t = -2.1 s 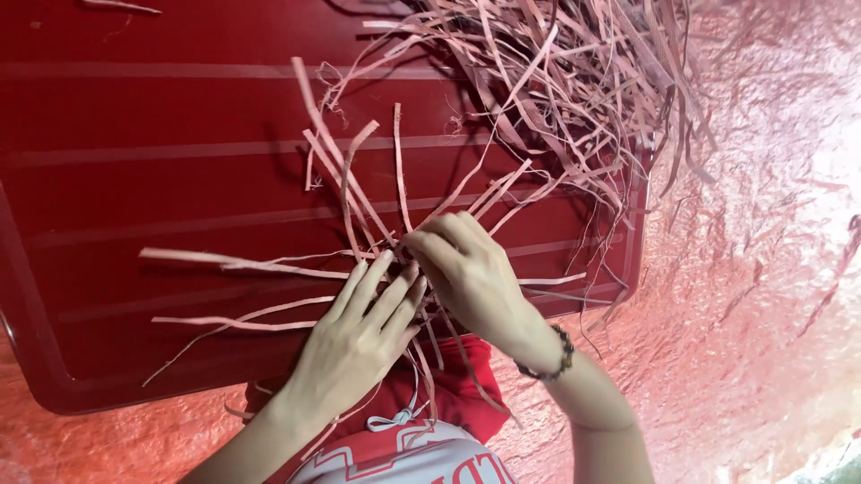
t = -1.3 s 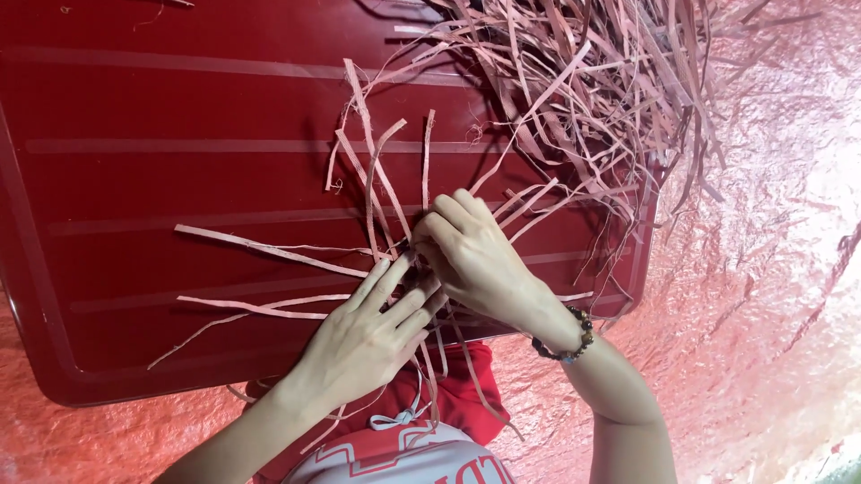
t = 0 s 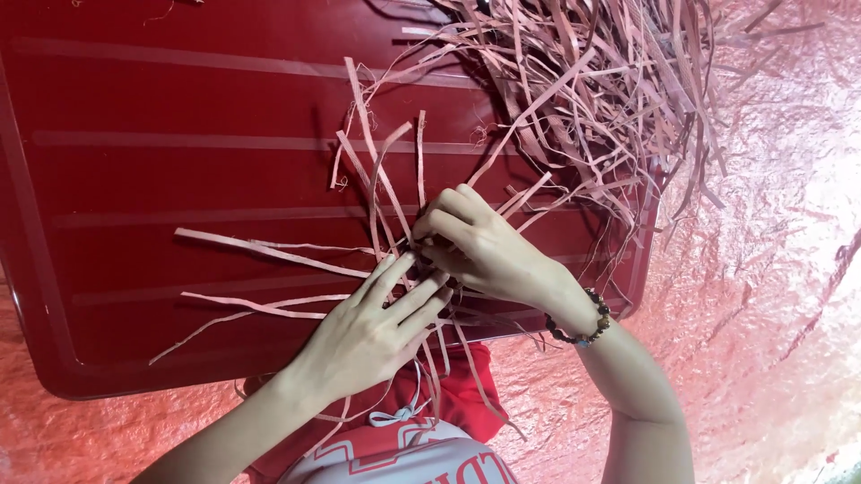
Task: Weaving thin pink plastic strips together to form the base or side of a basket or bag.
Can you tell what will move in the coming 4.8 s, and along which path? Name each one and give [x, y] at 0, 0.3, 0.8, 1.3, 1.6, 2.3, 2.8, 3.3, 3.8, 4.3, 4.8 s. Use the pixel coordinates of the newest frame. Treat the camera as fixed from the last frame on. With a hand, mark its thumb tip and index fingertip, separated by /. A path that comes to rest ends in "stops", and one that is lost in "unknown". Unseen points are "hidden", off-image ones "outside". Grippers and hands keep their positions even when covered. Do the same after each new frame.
woven pink strip base: [418, 280] [424, 282] [423, 284] [422, 286] [422, 287] [419, 288] [418, 287] [418, 288] [404, 299] [399, 292] [399, 290]
left hand: [428, 326]/[441, 300] [430, 327]/[446, 284] [456, 319]/[455, 275] [456, 320]/[459, 281] [457, 321]/[459, 282] [433, 296]/[441, 261] [441, 295]/[433, 255] [414, 285]/[418, 242] [366, 298]/[371, 262] [381, 326]/[359, 292] [371, 317]/[369, 290]
right hand: [421, 246]/[417, 240] [463, 275]/[467, 271] [477, 293]/[475, 275] [478, 288]/[469, 275] [476, 289]/[465, 275] [465, 285]/[459, 276] [459, 284]/[442, 265] [456, 283]/[441, 263] [419, 292]/[412, 266] [383, 296]/[368, 271] [389, 291]/[375, 260]

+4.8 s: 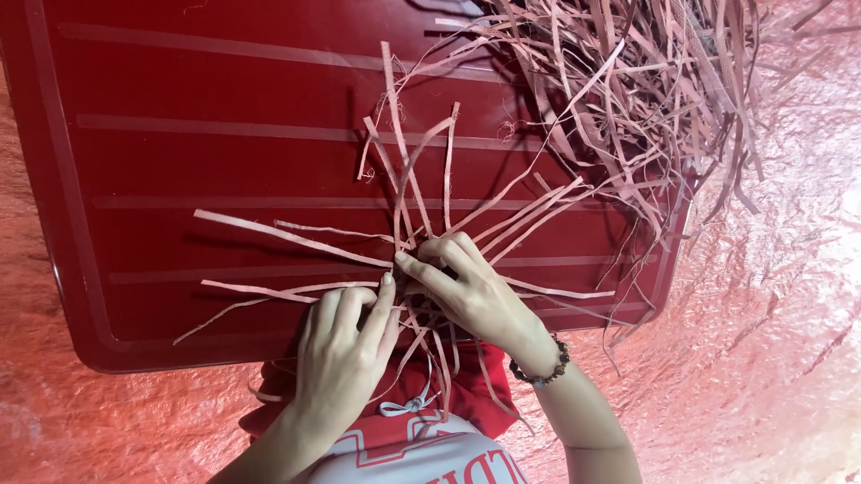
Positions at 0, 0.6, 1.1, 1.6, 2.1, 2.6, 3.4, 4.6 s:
left hand: [391, 309]/[391, 281] [363, 312]/[408, 291] [373, 314]/[416, 286] [375, 309]/[415, 282] [370, 312]/[417, 289] [386, 320]/[418, 283] [387, 260]/[407, 233] [380, 272]/[408, 242]
right hand: [410, 284]/[398, 252] [473, 303]/[482, 262] [413, 327]/[435, 289] [410, 312]/[428, 291] [436, 328]/[431, 291] [427, 324]/[435, 296] [439, 302]/[438, 265] [427, 228]/[424, 219]

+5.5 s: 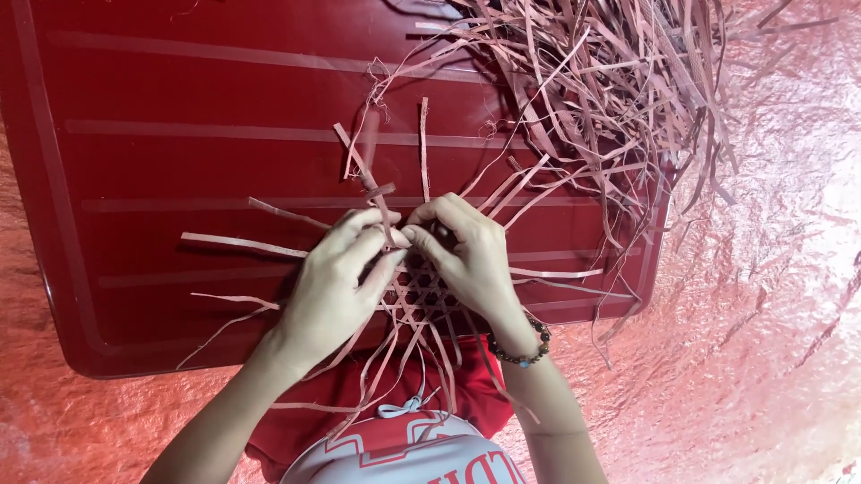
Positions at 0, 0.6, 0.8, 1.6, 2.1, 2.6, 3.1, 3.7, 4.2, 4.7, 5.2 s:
woven pink strip base: [417, 278] [409, 269] [407, 269] [412, 262] [421, 270] [435, 272] [434, 276] [432, 274] [429, 273] stops
left hand: [399, 249]/[404, 244] [367, 257]/[395, 247] [370, 255]/[399, 240] [383, 237]/[398, 218] [374, 263]/[410, 231] [421, 244]/[432, 216] [419, 232]/[430, 233] [405, 232]/[424, 231] [405, 239]/[416, 235] [402, 244]/[421, 238] [408, 246]/[422, 239]
right hand: [403, 229]/[412, 225] [416, 215]/[415, 221] [424, 212]/[415, 218] [455, 236]/[427, 210] [446, 228]/[447, 200] [471, 258]/[472, 246] [437, 267]/[451, 224] [435, 265]/[446, 222] [433, 265]/[447, 221] [433, 265]/[437, 249] [432, 263]/[434, 249]

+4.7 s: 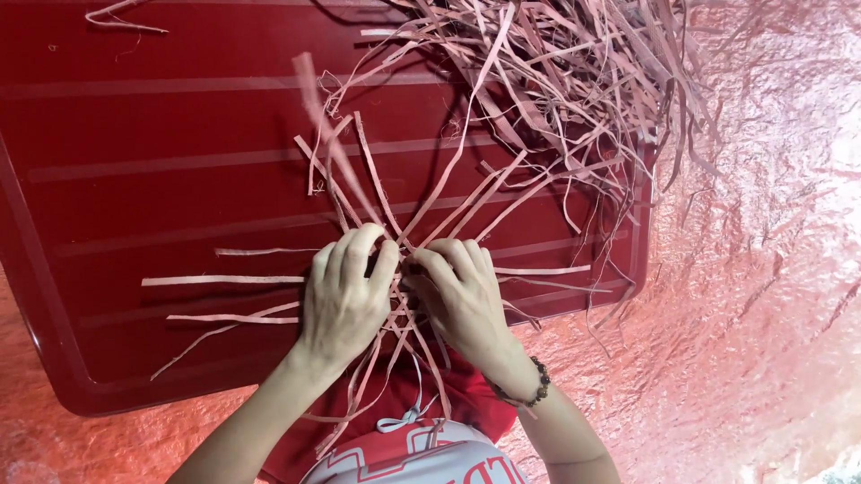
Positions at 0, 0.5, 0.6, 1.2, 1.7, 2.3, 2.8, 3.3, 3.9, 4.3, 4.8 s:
left hand: [372, 255]/[390, 247] [380, 255]/[393, 247] [380, 255]/[392, 248] [359, 258]/[367, 242] [385, 249]/[377, 246] [373, 249]/[365, 260] [378, 257]/[374, 268] [380, 266]/[369, 283] [380, 267]/[375, 282] [384, 267]/[375, 282] [381, 269]/[383, 275]
right hand: [407, 272]/[408, 256] [406, 271]/[405, 256] [405, 270]/[405, 256] [403, 279]/[393, 242] [397, 281]/[392, 248] [403, 257]/[392, 241] [405, 258]/[392, 246] [403, 256]/[390, 248] [402, 261]/[396, 259] [403, 262]/[397, 258] [402, 253]/[403, 248]

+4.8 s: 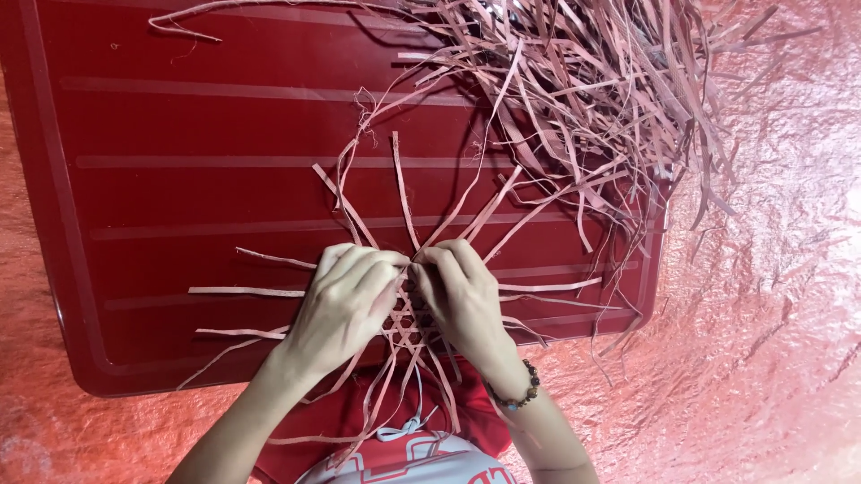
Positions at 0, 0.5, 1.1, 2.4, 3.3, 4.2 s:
left hand: [395, 277]/[396, 283] [390, 278]/[394, 275] [393, 286]/[387, 276] [391, 281]/[393, 271] [377, 279]/[403, 245] [384, 277]/[418, 263]
right hand: [416, 263]/[418, 258] [419, 260]/[421, 259] [422, 265]/[418, 263] [422, 253]/[418, 252] [444, 259]/[427, 245] [438, 273]/[429, 256]

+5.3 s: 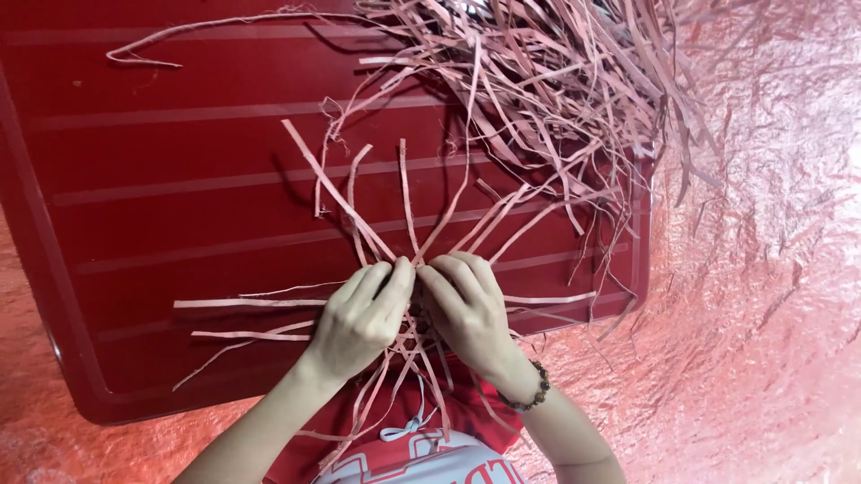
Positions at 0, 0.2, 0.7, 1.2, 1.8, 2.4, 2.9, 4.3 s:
frayed loose pink strip: [339, 122] [339, 122] [339, 122] [339, 122] [321, 140] [364, 99] [372, 115] hidden
left hand: [406, 273]/[409, 272] [403, 277]/[404, 273] [405, 287]/[399, 289] [390, 295]/[403, 289] [392, 294]/[408, 283] [398, 305]/[402, 300] [412, 298]/[398, 310] [397, 294]/[407, 284]
right hand: [424, 278]/[419, 271] [418, 283]/[417, 274] [422, 282]/[416, 278] [359, 141]/[326, 118] [337, 90]/[315, 57] [319, 171]/[303, 166] [323, 188]/[318, 191] outside

